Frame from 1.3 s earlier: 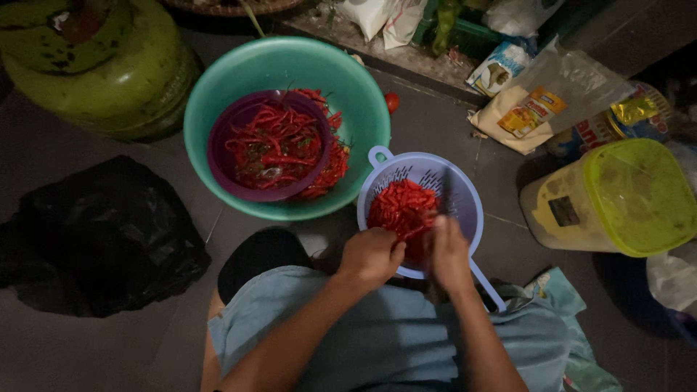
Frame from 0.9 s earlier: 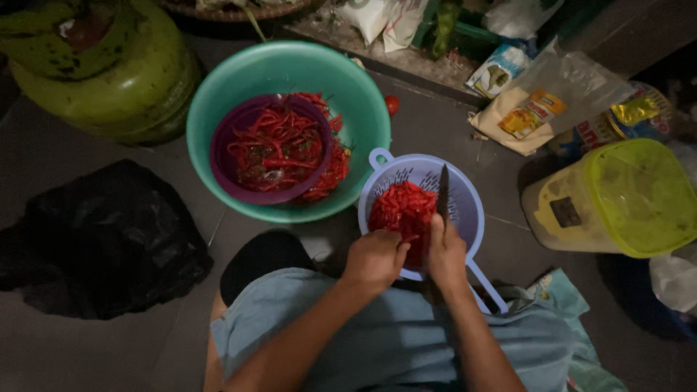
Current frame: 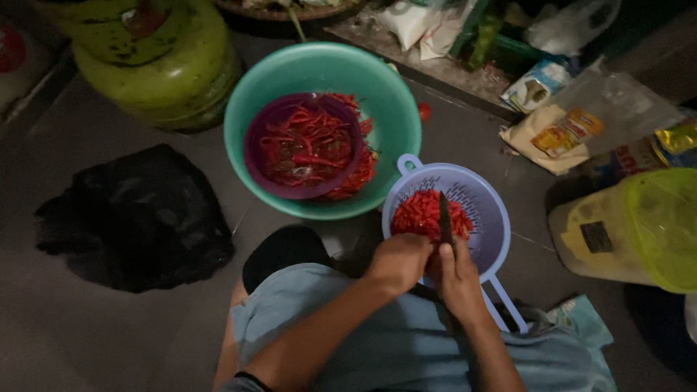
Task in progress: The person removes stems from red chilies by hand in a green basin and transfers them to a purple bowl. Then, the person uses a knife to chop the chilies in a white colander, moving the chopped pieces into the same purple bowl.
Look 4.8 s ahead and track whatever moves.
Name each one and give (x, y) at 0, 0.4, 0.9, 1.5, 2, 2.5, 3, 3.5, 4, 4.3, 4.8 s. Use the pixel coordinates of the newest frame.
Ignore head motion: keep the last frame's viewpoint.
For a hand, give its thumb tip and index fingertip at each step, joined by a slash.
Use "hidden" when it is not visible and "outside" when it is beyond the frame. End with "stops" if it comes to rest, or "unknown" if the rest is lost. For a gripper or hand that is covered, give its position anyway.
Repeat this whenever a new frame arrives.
kitchen knife with dark blade: (448, 237) (445, 227) (450, 232) (458, 236) (460, 237) (429, 201) (428, 226) (422, 231) (499, 229) (459, 225) (452, 226)
red chili: hidden hidden hidden hidden (297, 108) (387, 212) (343, 271) (397, 248) (439, 243) stops
left hand: (429, 250)/(422, 254) (424, 261)/(425, 258) (341, 185)/(346, 177) (313, 137)/(304, 132) (295, 113)/(293, 117) (381, 227)/(382, 214) (335, 279)/(334, 271) (395, 257)/(392, 245) (428, 247)/(424, 244) (429, 243)/(426, 238) (432, 246)/(424, 251)
right hand: (446, 245)/(442, 238) (444, 235)/(443, 236) (441, 240)/(445, 229) (445, 238)/(446, 225) (448, 239)/(446, 229) (429, 212)/(414, 195) (416, 236)/(406, 252) (424, 243)/(410, 240) (500, 223)/(473, 233) (462, 228)/(444, 239) (450, 231)/(438, 239)

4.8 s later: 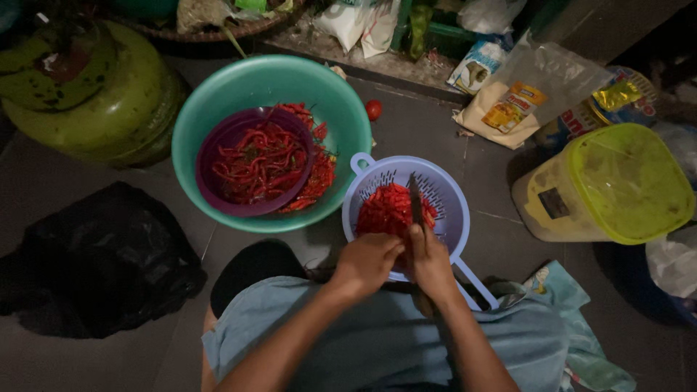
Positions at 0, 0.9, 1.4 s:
kitchen knife with dark blade: (418, 221) (426, 221) (440, 223)
left hand: (399, 245)/(394, 251) (395, 252)/(397, 246) (400, 262)/(405, 236)
right hand: (416, 226)/(408, 236) (426, 231)/(418, 234) (432, 226)/(432, 237)

